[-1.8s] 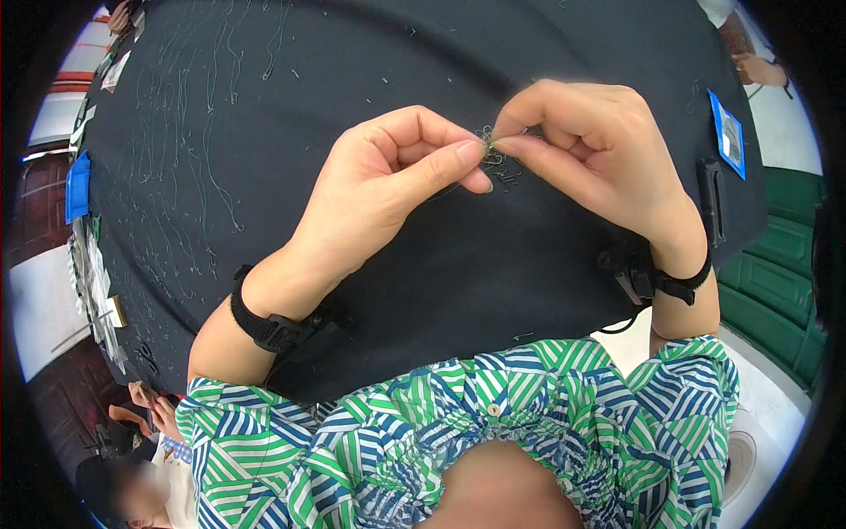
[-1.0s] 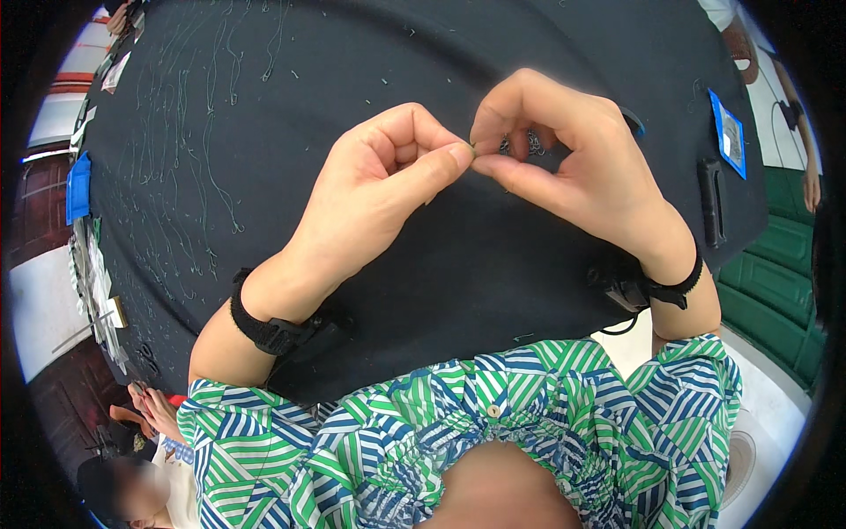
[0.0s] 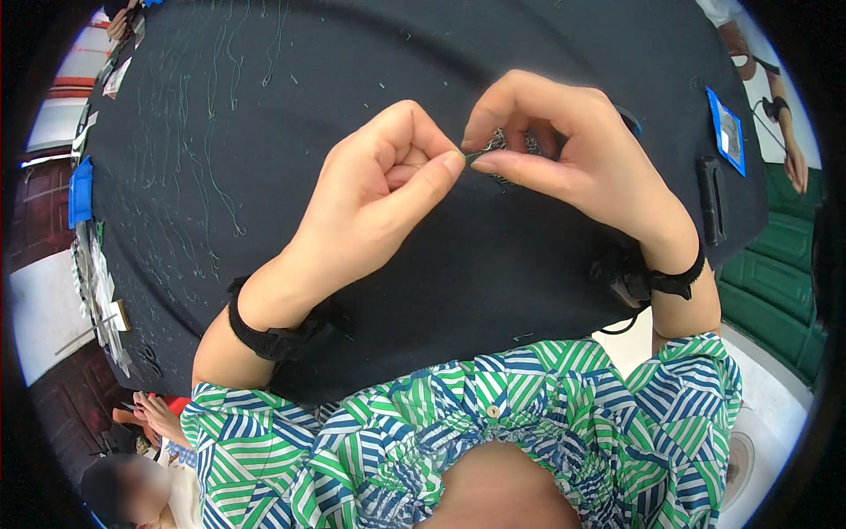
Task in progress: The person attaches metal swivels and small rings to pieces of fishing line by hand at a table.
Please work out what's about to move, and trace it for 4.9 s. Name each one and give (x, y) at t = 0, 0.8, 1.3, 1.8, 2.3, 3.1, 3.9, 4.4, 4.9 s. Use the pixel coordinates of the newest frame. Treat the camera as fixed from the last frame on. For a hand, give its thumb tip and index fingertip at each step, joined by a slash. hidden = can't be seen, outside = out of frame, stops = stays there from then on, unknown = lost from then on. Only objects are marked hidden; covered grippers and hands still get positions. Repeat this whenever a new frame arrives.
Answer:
thin green fishing line: (469, 155) (447, 148) (440, 125) (451, 143) (443, 143) (440, 139) (464, 135) (456, 132) (447, 138)
left hand: (457, 164)/(445, 167) (435, 139)/(430, 150) (419, 122)/(414, 129) (438, 140)/(428, 146) (434, 139)/(422, 147) (423, 130)/(416, 134) (456, 162)/(441, 163) (440, 145)/(433, 147) (438, 125)/(440, 126)
right hand: (493, 162)/(490, 139) (459, 159)/(459, 160) (467, 144)/(476, 134) (475, 145)/(482, 130) (457, 155)/(469, 162) (463, 160)/(472, 150) (476, 125)/(476, 118) (462, 139)/(471, 143) (454, 163)/(462, 169)

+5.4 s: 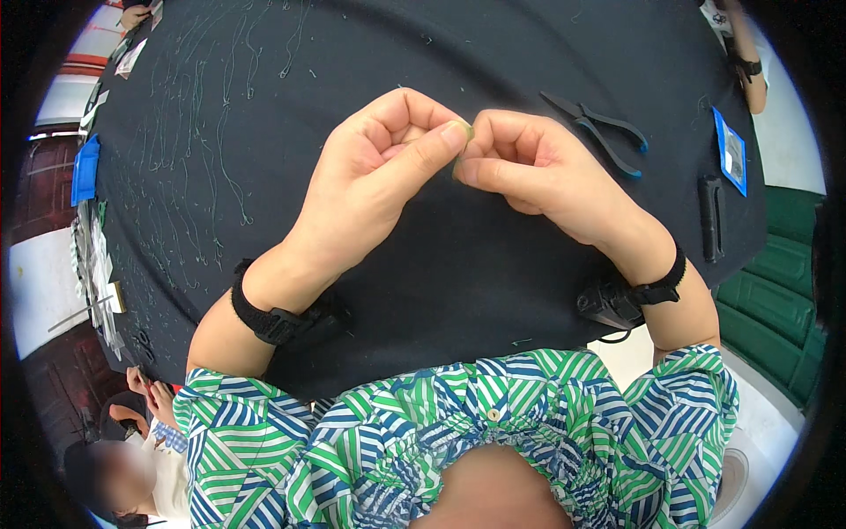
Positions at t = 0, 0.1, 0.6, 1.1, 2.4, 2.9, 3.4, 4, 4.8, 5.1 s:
thin green fishing line: (465, 145) (460, 143) (462, 144) (450, 165) (455, 130) (460, 131) (481, 133) (475, 128) (486, 107) (511, 116)
left hand: (456, 130)/(460, 134) (451, 127)/(458, 135) (442, 119)/(449, 125) (434, 107)/(442, 114) (434, 111)/(442, 114) (451, 116)/(456, 119) (464, 148)/(464, 149) (453, 141)/(455, 139) (449, 122)/(450, 125) (446, 120)/(445, 127)
right hand: (469, 174)/(466, 179) (474, 160)/(468, 157) (487, 164)/(495, 154) (481, 233)/(491, 214) (467, 147)/(469, 150) (478, 148)/(489, 137) (493, 134)/(496, 122) (490, 131)/(499, 137) (520, 105)/(523, 104) (545, 80)/(537, 82)

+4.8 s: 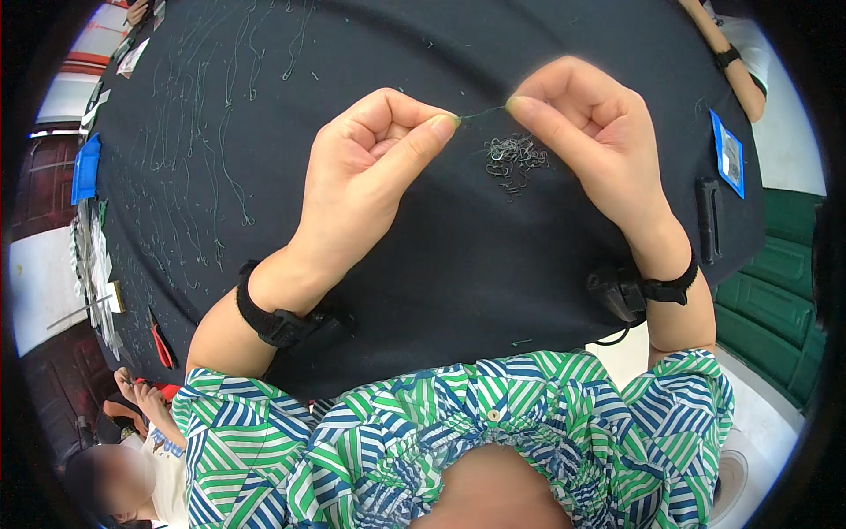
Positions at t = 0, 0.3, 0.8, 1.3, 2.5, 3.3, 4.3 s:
thin green fishing line: (484, 112) (508, 121) (527, 130) (490, 141) (481, 134) (476, 142) (482, 143)
left hand: (447, 126)/(448, 130) (445, 124)/(443, 132) (454, 151)/(445, 154) (456, 151)/(458, 149) (458, 145)/(456, 143) (459, 149)/(452, 148) (463, 166)/(457, 162)
right hand: (518, 110)/(521, 109) (542, 85)/(534, 87) (545, 78)/(543, 72) (513, 119)/(511, 119) (505, 132)/(501, 123) (506, 153)/(506, 143) (501, 138)/(502, 135)

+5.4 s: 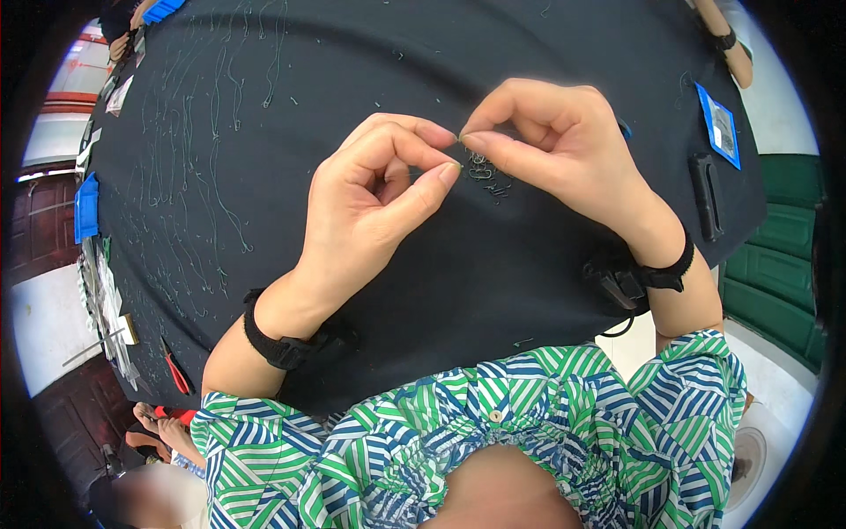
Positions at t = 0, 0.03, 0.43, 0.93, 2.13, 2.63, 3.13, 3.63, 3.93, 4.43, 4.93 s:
right hand: (485, 144)/(482, 134) (485, 144)/(482, 133) (481, 152)/(480, 147) (480, 163)/(483, 155) (483, 153)/(488, 158) (482, 157)/(483, 161) (483, 157)/(487, 162) (484, 167)/(487, 166) (490, 169)/(470, 131) (472, 169)/(478, 156) (483, 170)/(488, 158)

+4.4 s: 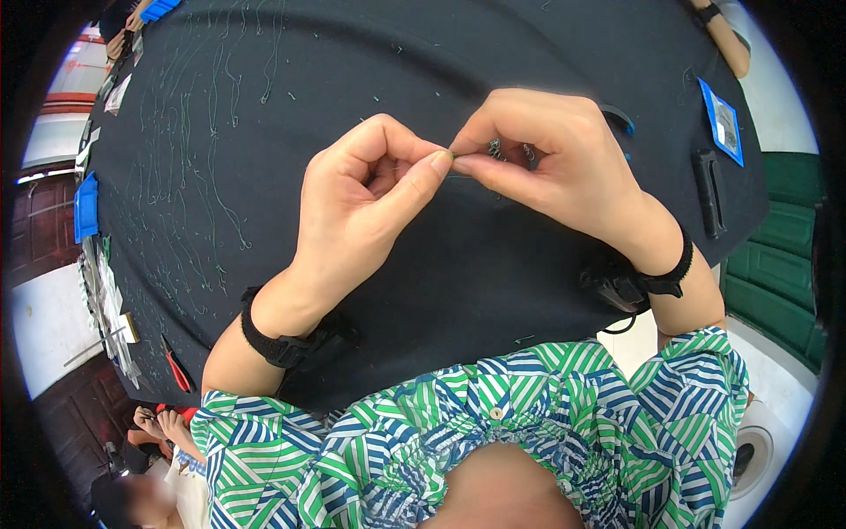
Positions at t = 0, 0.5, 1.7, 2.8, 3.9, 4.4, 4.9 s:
right hand: (470, 164)/(476, 151) (481, 165)/(487, 152) (474, 168)/(461, 136) (485, 170)/(483, 150) unknown

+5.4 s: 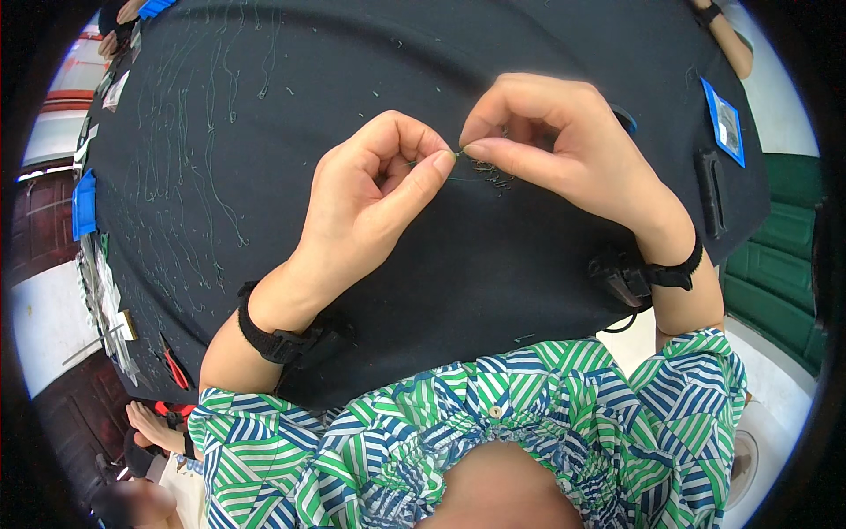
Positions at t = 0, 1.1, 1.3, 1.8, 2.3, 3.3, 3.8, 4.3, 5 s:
thin green fishing line: (459, 153) (443, 138) (433, 132) (443, 126) (433, 144) (446, 147) (434, 155) (441, 156) (454, 147)
left hand: (446, 163)/(435, 161) (426, 136)/(432, 139) (413, 128)/(422, 129) (423, 136)/(429, 139) (412, 128)/(419, 124) (435, 149)/(431, 145) (422, 130)/(420, 126) (436, 149)/(430, 149) (445, 165)/(437, 163)
right hand: (484, 156)/(485, 146) (452, 159)/(456, 161) (452, 156)/(454, 154) (465, 117)/(457, 124) (449, 169)/(460, 172) (453, 153)/(460, 155) (456, 185)/(476, 177) (463, 172)/(470, 159) (477, 147)/(485, 130)

